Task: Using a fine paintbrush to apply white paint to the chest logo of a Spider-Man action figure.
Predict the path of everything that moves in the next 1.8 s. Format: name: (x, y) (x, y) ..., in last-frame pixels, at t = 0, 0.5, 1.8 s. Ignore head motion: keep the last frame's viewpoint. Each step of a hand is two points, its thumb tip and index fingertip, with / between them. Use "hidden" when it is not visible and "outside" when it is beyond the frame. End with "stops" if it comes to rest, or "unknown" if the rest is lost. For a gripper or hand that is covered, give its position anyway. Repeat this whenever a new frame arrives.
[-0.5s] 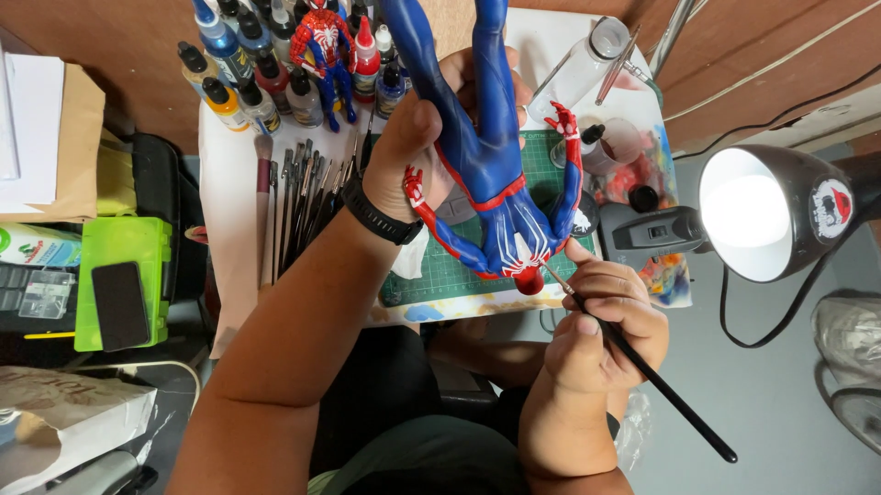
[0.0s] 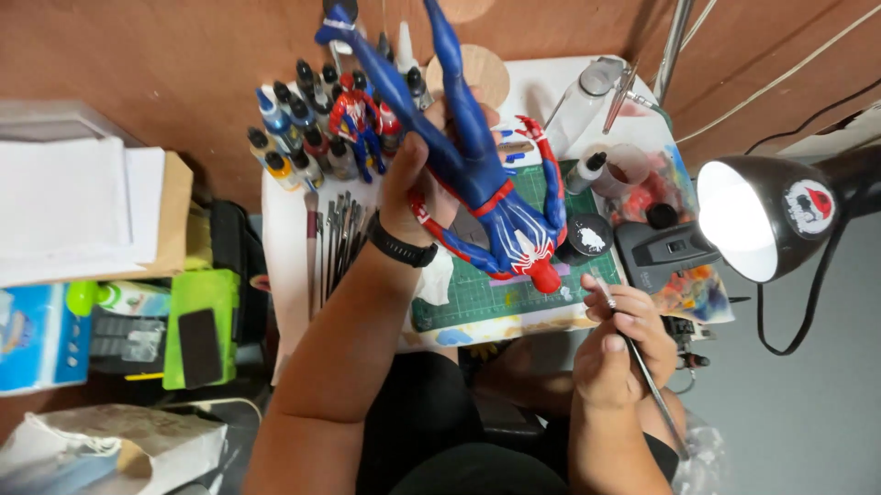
large Spider-Man action figure: (482, 193) (468, 187) (627, 398)
fine black paintbrush: (641, 366) (576, 344) outside
left hand: (418, 138)/(475, 94) (366, 130)/(447, 73) (366, 402)/(378, 355)
right hand: (614, 341)/(618, 320) (533, 300)/(570, 309) (843, 415)/outside

